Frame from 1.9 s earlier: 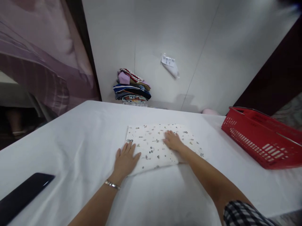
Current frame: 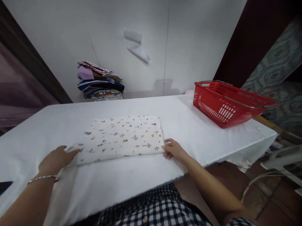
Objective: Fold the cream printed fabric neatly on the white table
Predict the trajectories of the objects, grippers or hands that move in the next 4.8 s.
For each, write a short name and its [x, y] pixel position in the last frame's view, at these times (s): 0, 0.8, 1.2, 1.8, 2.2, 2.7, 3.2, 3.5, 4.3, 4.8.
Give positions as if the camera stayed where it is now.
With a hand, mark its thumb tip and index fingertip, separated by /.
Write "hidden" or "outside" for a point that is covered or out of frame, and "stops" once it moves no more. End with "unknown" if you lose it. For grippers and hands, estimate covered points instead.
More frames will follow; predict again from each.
right hand: [162, 147]/[164, 143] [167, 141]/[166, 143] [162, 127]/[161, 129] [160, 133]/[161, 134] [162, 131]/[163, 132] [162, 130]/[163, 129] [161, 131]/[162, 127] [160, 131]/[162, 127] [161, 131]/[162, 127] [162, 130]/[163, 130]

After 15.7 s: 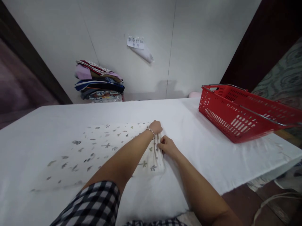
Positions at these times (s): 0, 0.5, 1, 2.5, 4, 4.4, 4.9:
cream printed fabric: [111, 152] [111, 153] [111, 153] [117, 155] [108, 155] stops
left hand: [160, 130]/[160, 126] [145, 129]/[143, 123] [145, 133]/[143, 126] [111, 150]/[110, 141] [162, 174]/[156, 169] [164, 171]/[155, 169] [154, 164]/[154, 169]
right hand: [159, 146]/[161, 143] [160, 146]/[162, 143] [160, 146]/[162, 143] [160, 147]/[161, 144] [158, 147]/[160, 146] [160, 155]/[162, 150] [160, 162]/[161, 159]

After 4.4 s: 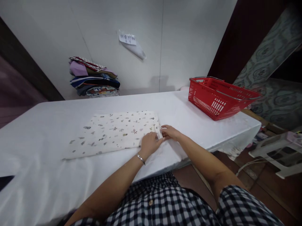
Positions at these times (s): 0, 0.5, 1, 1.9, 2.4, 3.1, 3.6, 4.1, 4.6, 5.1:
left hand: [163, 138]/[157, 139] [155, 136]/[156, 140] [155, 137]/[156, 139] [156, 135]/[156, 141] [139, 133]/[137, 129] [154, 139]/[153, 137] [160, 138]/[158, 141] [158, 137]/[157, 142] [159, 136]/[157, 142] [158, 136]/[156, 138]
right hand: [159, 130]/[161, 127] [160, 134]/[161, 132] [160, 137]/[161, 138] [160, 140]/[159, 140] [163, 140]/[162, 141] [163, 143]/[161, 141] [164, 143]/[161, 142] [163, 134]/[162, 136] [161, 134]/[160, 136] [161, 134]/[160, 137]

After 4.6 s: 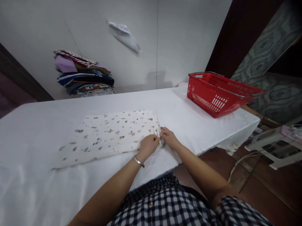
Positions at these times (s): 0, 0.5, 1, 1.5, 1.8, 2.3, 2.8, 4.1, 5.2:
left hand: [159, 138]/[157, 144] [157, 137]/[156, 140] [157, 137]/[157, 140] [156, 137]/[156, 139] [157, 137]/[156, 139] [159, 136]/[157, 136] [158, 132]/[158, 139] [156, 132]/[155, 131] [158, 134]/[156, 137]

